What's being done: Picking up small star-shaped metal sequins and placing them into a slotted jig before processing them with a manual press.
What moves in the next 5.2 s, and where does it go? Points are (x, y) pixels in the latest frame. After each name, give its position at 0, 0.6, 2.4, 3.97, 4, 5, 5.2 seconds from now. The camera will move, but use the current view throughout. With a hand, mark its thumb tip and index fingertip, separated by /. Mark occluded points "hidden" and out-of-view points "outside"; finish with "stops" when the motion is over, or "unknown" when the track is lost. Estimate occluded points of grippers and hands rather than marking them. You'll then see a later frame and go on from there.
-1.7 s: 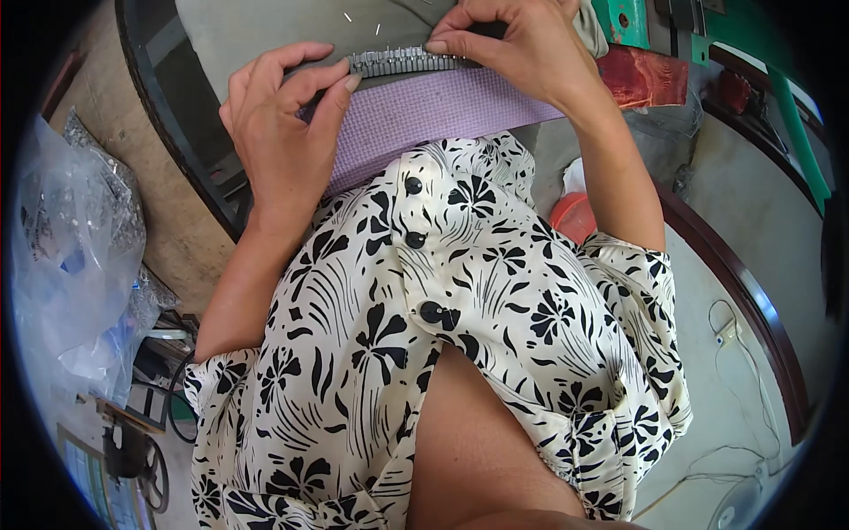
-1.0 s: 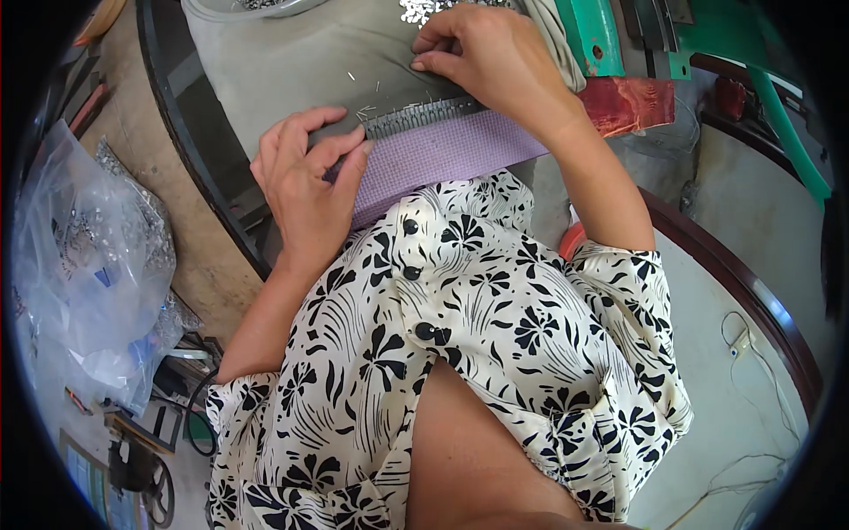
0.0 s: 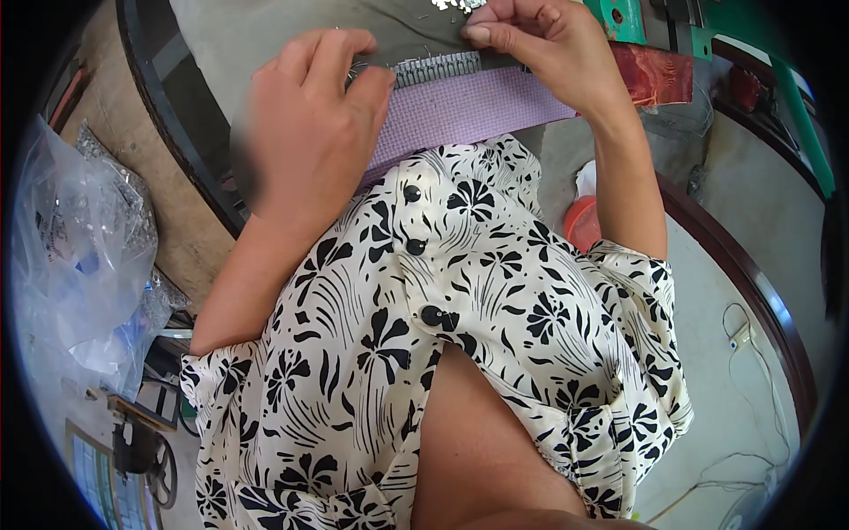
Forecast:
left hand: (376, 86)/(376, 79) (322, 58)/(316, 50) (328, 92)/(318, 84) (380, 88)/(376, 81) (379, 89)/(375, 82) (329, 43)/(331, 26) (324, 46)/(322, 33)
right hand: (478, 33)/(474, 32) (463, 50)/(463, 40) (433, 59)/(432, 49) (472, 51)/(479, 42) (471, 50)/(478, 41) (454, 26)/(462, 14) (499, 12)/(499, 11)

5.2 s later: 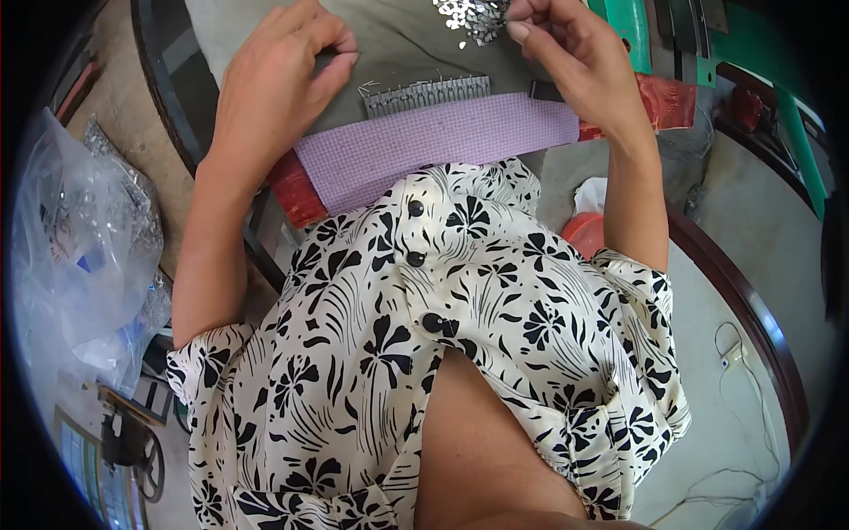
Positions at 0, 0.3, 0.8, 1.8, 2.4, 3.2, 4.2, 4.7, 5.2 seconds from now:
slotted metal jig: (426, 95) (426, 95) (426, 95) (381, 104) (424, 96) (416, 97) (422, 98) stops
flat dark metal bar: (547, 90) (547, 90) (547, 90) (547, 90) (535, 90) (563, 92) (548, 59) (538, 49) (523, 52)
left hand: (340, 58)/(338, 45) (341, 43)/(341, 29) (352, 42)/(355, 19) (351, 131)/(333, 100) (359, 129)/(338, 104) (348, 128)/(338, 96) (361, 128)/(353, 111) stops
right hand: (509, 34)/(508, 34) (505, 59)/(499, 54) (483, 76)/(485, 67) (417, 111)/(419, 104) (540, 91)/(546, 75) (578, 113)/(587, 88) (572, 86)/(580, 61) (568, 75)/(573, 50) (555, 75)/(558, 50)

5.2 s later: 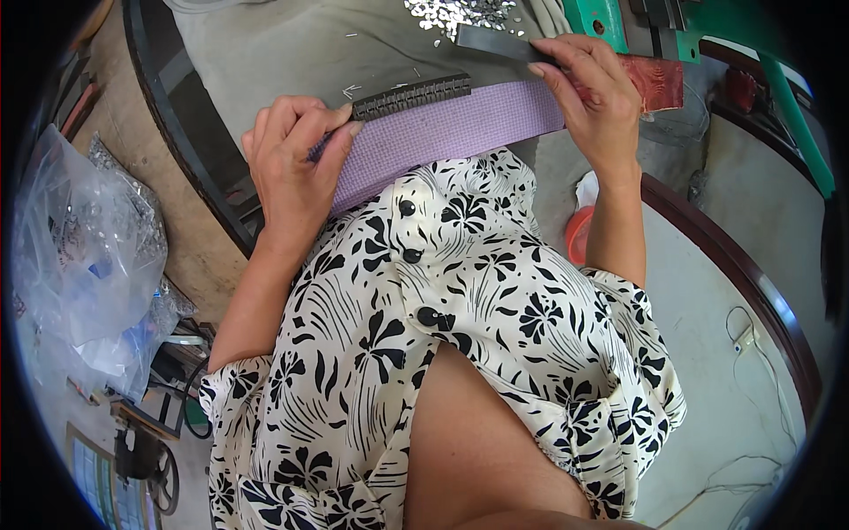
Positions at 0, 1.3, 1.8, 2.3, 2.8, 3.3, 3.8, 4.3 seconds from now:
slotted metal jig: (410, 97) (394, 106) (390, 102) (494, 49) (621, 1) (649, 49) (647, 15) (651, 18)
flat dark metal bar: (503, 45) (395, 95) (391, 94) (503, 41) outside (659, 48) (663, 16) (664, 17)
left hand: (351, 129)/(343, 115) (349, 111)/(332, 116) (347, 128)/(331, 125) (425, 40)/(437, 8) outside outside outside outside
right hand: (538, 65)/(538, 39) (444, 100)/(435, 78) (445, 104)/(448, 77) (548, 76)/(560, 51) (637, 38)/(651, 35) (647, 92)/(660, 86) (665, 19)/(668, 1) outside

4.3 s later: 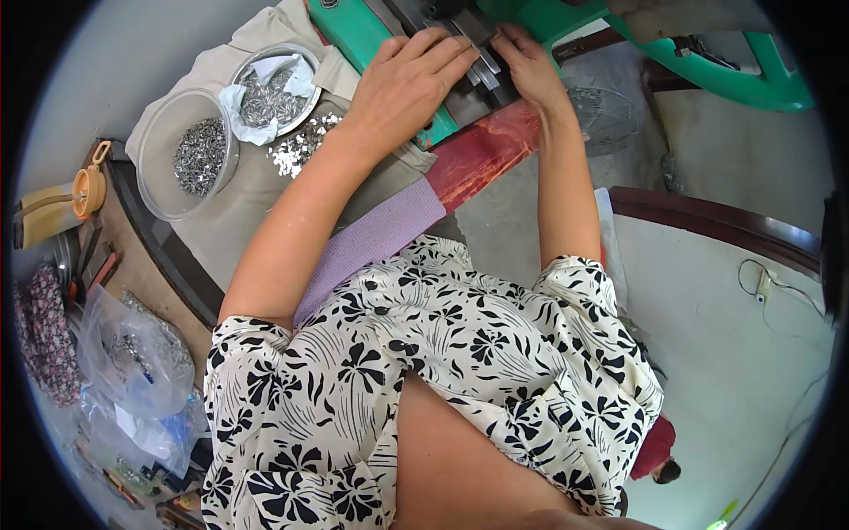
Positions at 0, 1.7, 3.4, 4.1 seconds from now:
slotted metal jig: (482, 69) (453, 51) (453, 51) hidden
flat dark metal bar: (487, 61) (460, 46) (460, 46) hidden
green press handwheel: (727, 69) (718, 80) (665, 52) (665, 52)

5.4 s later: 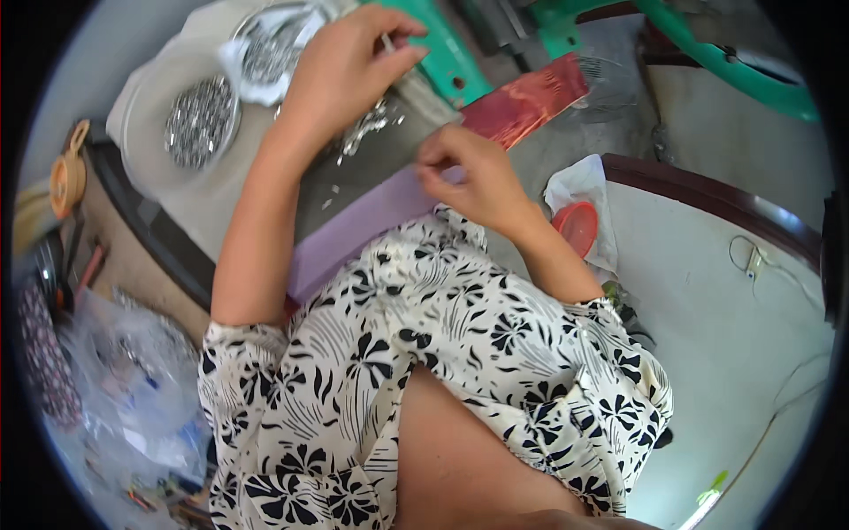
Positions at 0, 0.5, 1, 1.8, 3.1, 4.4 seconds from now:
green press handwheel: (732, 64) (732, 64) (732, 64) (766, 109) (758, 116) (762, 146)
left hand: (415, 52)/(413, 33) (489, 60)/outside (487, 60)/outside (481, 49)/outside (479, 60)/outside (451, 55)/outside
right hand: (424, 173)/(430, 161) (550, 49)/(546, 40) (528, 54)/(528, 47) (798, 123)/(788, 119) (801, 134)/(792, 135) (509, 70)/(528, 71)

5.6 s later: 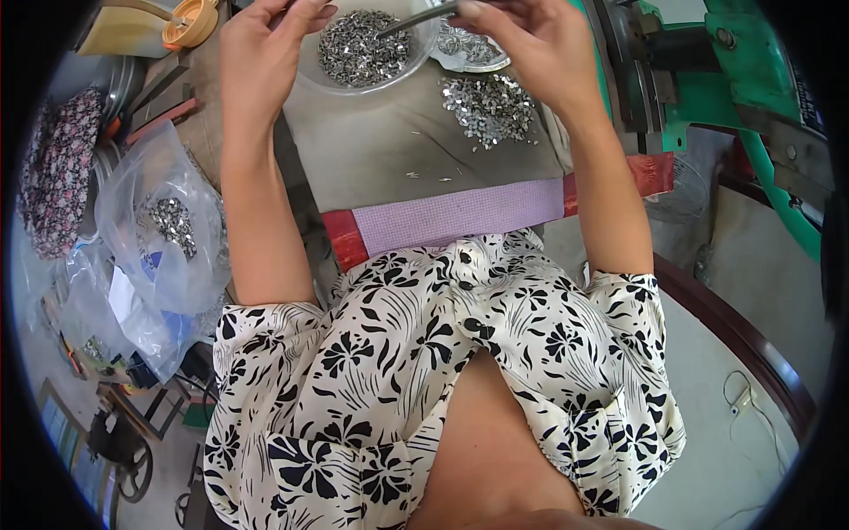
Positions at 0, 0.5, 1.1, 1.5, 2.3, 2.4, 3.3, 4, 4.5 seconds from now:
flat dark metal bar: (418, 19) (554, 186) (568, 174) hidden hidden hidden hidden hidden hidden
left hand: outside (451, 197)/(444, 213) (436, 226)/(434, 205) (450, 169)/(470, 150) (426, 147)/(431, 137) (433, 146)/(438, 137) (450, 148)/(448, 138) (430, 151)/(428, 142) (427, 150)/(417, 144)
right hand: (467, 13)/(475, 6) (578, 181)/(573, 183) (575, 177)/(589, 165) (534, 172)/(539, 160) (473, 171)/(476, 162) (484, 171)/(486, 161) (468, 159)/(481, 153) (465, 202)/(469, 193) (477, 159)/(473, 151)

